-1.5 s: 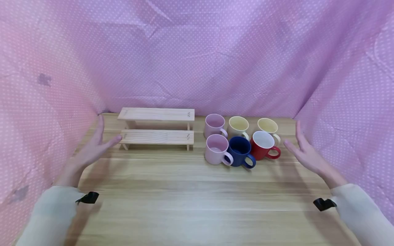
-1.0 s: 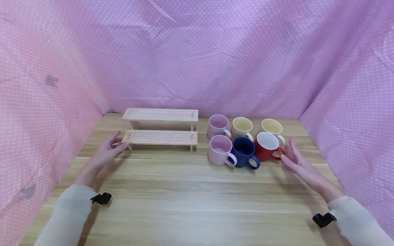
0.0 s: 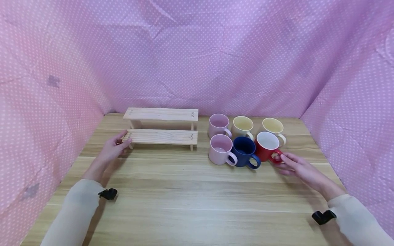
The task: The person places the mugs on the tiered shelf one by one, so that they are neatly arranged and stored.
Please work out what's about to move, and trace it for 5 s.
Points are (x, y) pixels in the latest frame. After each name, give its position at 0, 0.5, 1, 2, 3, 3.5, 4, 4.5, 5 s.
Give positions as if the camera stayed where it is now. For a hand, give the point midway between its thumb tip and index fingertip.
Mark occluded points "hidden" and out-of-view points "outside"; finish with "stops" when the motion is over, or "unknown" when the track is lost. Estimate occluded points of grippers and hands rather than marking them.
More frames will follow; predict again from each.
red mug with white interior: (267, 147) (267, 147) (267, 147) (268, 148) (267, 147) (270, 141) (266, 122) (219, 117) (178, 108)
right hand: (279, 159) (280, 158) (277, 158) (277, 159) (277, 160) (284, 154) (282, 136) (235, 125) (188, 115)

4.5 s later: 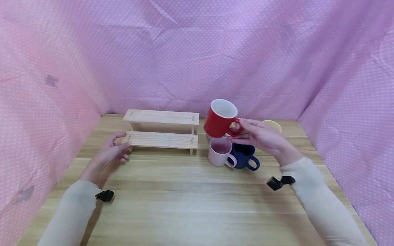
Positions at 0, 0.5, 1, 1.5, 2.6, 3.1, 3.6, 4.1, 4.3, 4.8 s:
red mug with white interior: (220, 118) (179, 109) (148, 105) (139, 102) (136, 103) stops
right hand: (236, 126) (189, 116) (156, 109) (142, 106) (137, 109) (139, 108) (150, 111) (170, 111) (182, 113) (228, 125)

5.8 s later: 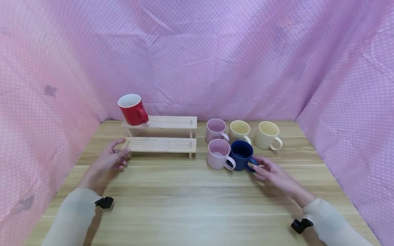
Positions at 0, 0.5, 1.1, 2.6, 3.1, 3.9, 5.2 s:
dark blue mug: (241, 155) (241, 154) (241, 155) (240, 155) (241, 155) (243, 146) (188, 113)
right hand: (253, 163) (251, 164) (250, 166) (250, 166) (250, 166) (254, 158) (200, 120)

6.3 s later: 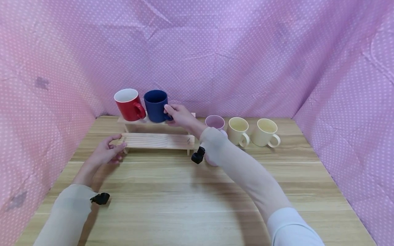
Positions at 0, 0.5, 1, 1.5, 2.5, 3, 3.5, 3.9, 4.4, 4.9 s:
pink mug: (211, 161) (211, 161) (211, 161) (211, 161) (211, 161) (211, 161) (211, 161) (222, 149) stops
right hand: (161, 109) (159, 108) (159, 108) (159, 109) (181, 110) (227, 139) (229, 160) (227, 162) (226, 158) (228, 162)

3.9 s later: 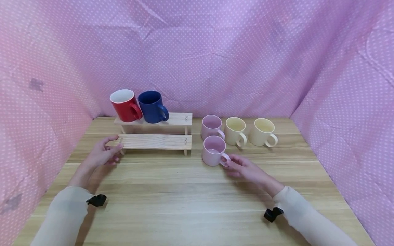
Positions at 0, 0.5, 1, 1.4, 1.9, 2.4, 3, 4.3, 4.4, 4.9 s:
pink mug: (214, 150) (214, 151) (213, 151) (212, 150) (211, 151) (206, 133) (193, 112) (180, 109) stops
right hand: (224, 162) (223, 158) (225, 162) (224, 162) (223, 160) (220, 143) (204, 121) (190, 114) stops

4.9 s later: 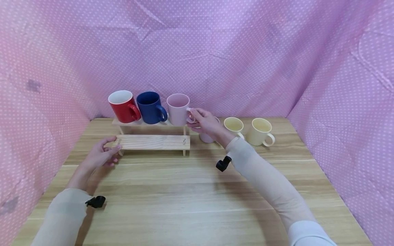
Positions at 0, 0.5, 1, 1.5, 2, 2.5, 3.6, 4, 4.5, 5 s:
right hand: (188, 112) (189, 112) (199, 111) (243, 109) (271, 127) (268, 138) (268, 139) (268, 139) (267, 143) (268, 145)

